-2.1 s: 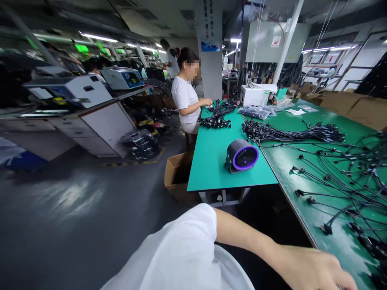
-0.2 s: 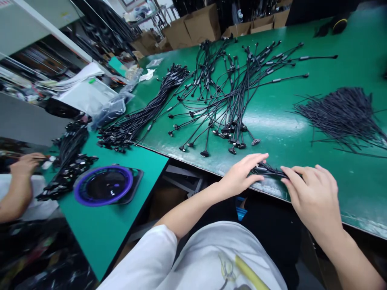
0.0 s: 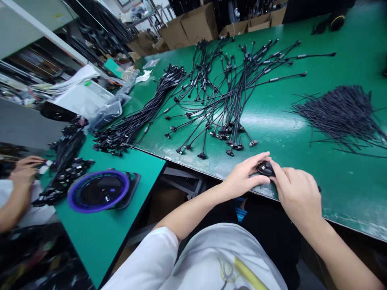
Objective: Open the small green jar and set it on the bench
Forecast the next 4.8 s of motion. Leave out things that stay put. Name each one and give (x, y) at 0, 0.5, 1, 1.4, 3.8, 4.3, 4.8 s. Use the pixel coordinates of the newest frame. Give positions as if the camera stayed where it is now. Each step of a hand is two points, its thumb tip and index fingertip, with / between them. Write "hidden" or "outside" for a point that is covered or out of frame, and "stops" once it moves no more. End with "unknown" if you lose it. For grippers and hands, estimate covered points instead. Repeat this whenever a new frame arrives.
coiled black cable: (268, 169) (261, 181) (273, 182) (269, 183) hidden hidden hidden
left hand: (271, 180)/(273, 156) (267, 167)/(262, 170) (271, 175)/(263, 176) (289, 195)/(289, 172) unknown
right hand: (274, 177)/(272, 163) (268, 183)/(268, 169) (281, 184)/(278, 172) (278, 188)/(280, 176) unknown

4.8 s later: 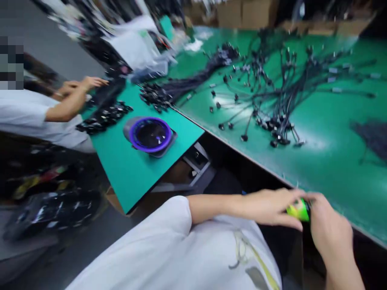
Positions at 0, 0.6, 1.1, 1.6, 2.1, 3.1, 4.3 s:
small green jar: (298, 210) (257, 206) (266, 212) (269, 214) (272, 216) stops
round patterned jar lid: (310, 209) (265, 196) (273, 201) (276, 203) (279, 205) stops
left hand: (313, 245)/(316, 205) (256, 203)/(260, 214) (266, 222)/(270, 209) (268, 224)/(274, 210) (271, 228)/(277, 214) stops
right hand: (307, 193)/(302, 191) (266, 188)/(261, 199) (273, 191)/(263, 197) (276, 193)/(265, 200) stops

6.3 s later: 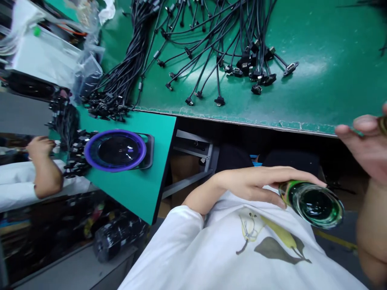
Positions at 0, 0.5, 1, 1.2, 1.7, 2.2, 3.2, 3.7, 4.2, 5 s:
small green jar: (311, 201) (308, 216) (304, 127) (299, 112) (300, 104) stops

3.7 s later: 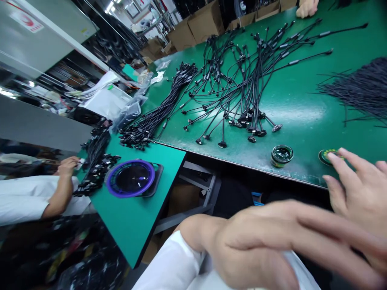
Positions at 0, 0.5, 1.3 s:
right hand: (324, 177)/(329, 155) (314, 212)/(302, 193) (315, 215)/(304, 197)

